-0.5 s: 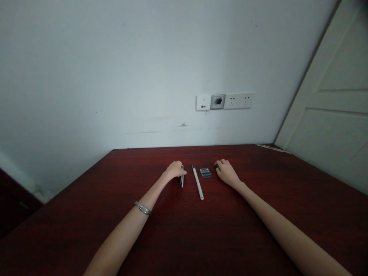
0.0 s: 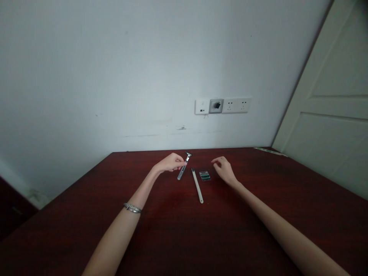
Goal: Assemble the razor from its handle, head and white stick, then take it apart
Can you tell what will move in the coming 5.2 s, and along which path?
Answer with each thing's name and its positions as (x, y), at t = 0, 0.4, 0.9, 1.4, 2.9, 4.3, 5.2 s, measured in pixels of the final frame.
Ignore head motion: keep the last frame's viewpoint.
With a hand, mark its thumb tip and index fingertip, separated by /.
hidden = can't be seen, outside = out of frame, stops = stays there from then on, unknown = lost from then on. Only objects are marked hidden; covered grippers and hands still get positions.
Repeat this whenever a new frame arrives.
grey and black razor handle: (183, 168) (188, 166) (191, 168) (193, 167) (188, 180) (189, 180) (185, 172)
small dark razor head: (189, 154) (192, 150) (196, 153) (199, 152) (183, 172) (188, 167) (205, 152)
left hand: (188, 164)/(183, 169) (191, 162)/(185, 168) (193, 165)/(190, 169) (186, 162)/(185, 165) (163, 158)/(165, 164) stops
right hand: (216, 164)/(212, 163) (198, 160)/(194, 159) (194, 162)/(192, 162) (195, 160)/(194, 162) (186, 171)/(185, 176) (185, 171)/(186, 175) (185, 166)/(180, 166)

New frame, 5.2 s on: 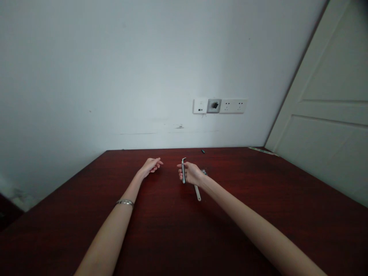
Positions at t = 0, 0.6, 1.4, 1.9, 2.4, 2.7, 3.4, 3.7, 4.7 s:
grey and black razor handle: (183, 171) (191, 153) (185, 155) (185, 155) (184, 153) (181, 149) (188, 152) stops
white stick-shaped brush: (197, 190) (197, 190) (197, 190) (196, 182) (199, 172) (203, 145) (209, 133) (202, 133) (202, 134)
left hand: (161, 158)/(162, 164) (183, 159)/(183, 160) (188, 160)/(188, 161) (187, 160)/(187, 161) (188, 157)/(187, 157) (184, 153)/(182, 149) (188, 156)/(191, 153) (187, 156)/(189, 156) (185, 156)/(188, 156)
right hand: (183, 165)/(179, 165) (189, 149)/(190, 152) (194, 164)/(197, 167) (191, 182)/(195, 182) (194, 173)/(197, 175) (201, 149)/(204, 156) (211, 144)/(207, 142) (205, 148)/(200, 146) (209, 146)/(203, 143)

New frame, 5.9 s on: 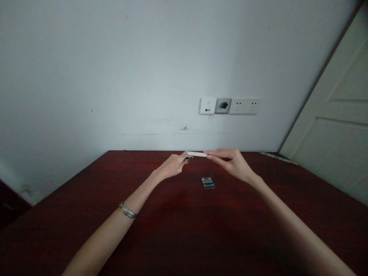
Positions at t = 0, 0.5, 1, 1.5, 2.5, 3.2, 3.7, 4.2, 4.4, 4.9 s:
grey and black razor handle: (187, 159) (186, 158) (187, 158) (189, 161) (194, 167) (193, 166) (197, 168) (194, 166) (196, 168) (197, 169)
white stick-shaped brush: (208, 156) (209, 154) (213, 150) (217, 150) (215, 155) (219, 153) (209, 158) (214, 154) (215, 154) (213, 160)
left hand: (186, 162)/(190, 160) (186, 162)/(189, 160) (189, 162)/(189, 160) (192, 166)/(192, 161) (198, 173)/(197, 166) (197, 172)/(196, 166) (202, 176)/(201, 167) (200, 173)/(196, 165) (201, 174)/(198, 167) (202, 177)/(199, 169)
right hand: (210, 158)/(204, 153) (211, 157)/(205, 152) (216, 153)/(210, 148) (220, 153)/(214, 147) (219, 158)/(207, 152) (222, 157)/(212, 152) (213, 161)/(202, 155) (218, 157)/(209, 152) (217, 158)/(209, 154) (214, 161)/(214, 165)

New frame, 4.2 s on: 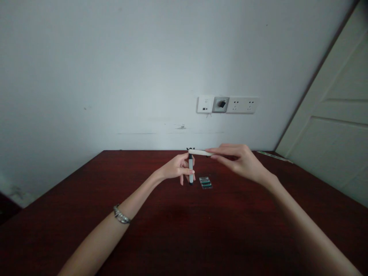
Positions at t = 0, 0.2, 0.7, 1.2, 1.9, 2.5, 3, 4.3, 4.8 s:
white stick-shaped brush: (211, 154) (212, 154) (210, 160) (219, 158) (205, 161) (209, 158) (212, 158) (204, 160) (209, 158)
left hand: (196, 173)/(193, 165) (198, 175)/(195, 167) (199, 177)/(196, 169) (194, 174)/(192, 168) (193, 173)/(193, 167) (192, 172)/(193, 167) (192, 172)/(193, 166) (191, 170)/(193, 166) (190, 169)/(190, 164)
right hand: (215, 157)/(206, 152) (214, 157)/(206, 154) (212, 161)/(211, 165) (217, 160)/(217, 164) (206, 162)/(204, 165) (209, 161)/(205, 163) (213, 160)/(209, 161) (204, 162)/(201, 163) (210, 160)/(205, 161)

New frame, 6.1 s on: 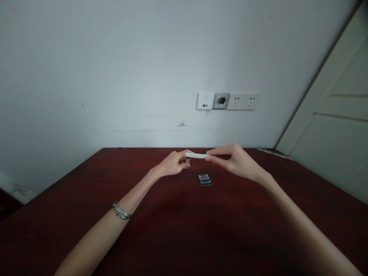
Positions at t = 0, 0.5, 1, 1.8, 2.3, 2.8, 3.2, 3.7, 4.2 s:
white stick-shaped brush: (208, 156) (214, 155) (219, 156) (210, 162) (210, 162) (220, 150) (210, 150) (206, 166) (200, 170)
right hand: (208, 158)/(205, 162) (214, 156)/(214, 163) (218, 158)/(215, 161) (212, 163)/(208, 166) (213, 162)/(208, 166) (220, 151)/(219, 158) (207, 147)/(205, 153) (199, 158)/(199, 164) (195, 158)/(196, 165)

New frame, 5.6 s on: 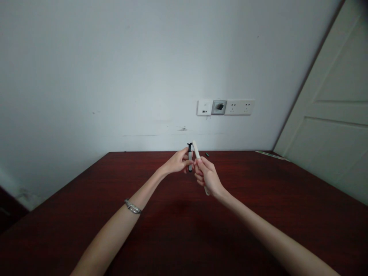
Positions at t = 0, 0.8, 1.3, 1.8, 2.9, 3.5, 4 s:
white stick-shaped brush: (201, 166) (201, 166) (199, 168) (197, 169) (198, 165) (193, 171) (193, 171)
right hand: (197, 157)/(196, 165) (197, 157)/(196, 164) (196, 160)/(195, 167) (193, 161)/(193, 168) (194, 159)/(194, 166) (190, 163)/(189, 170) (190, 163)/(189, 170)

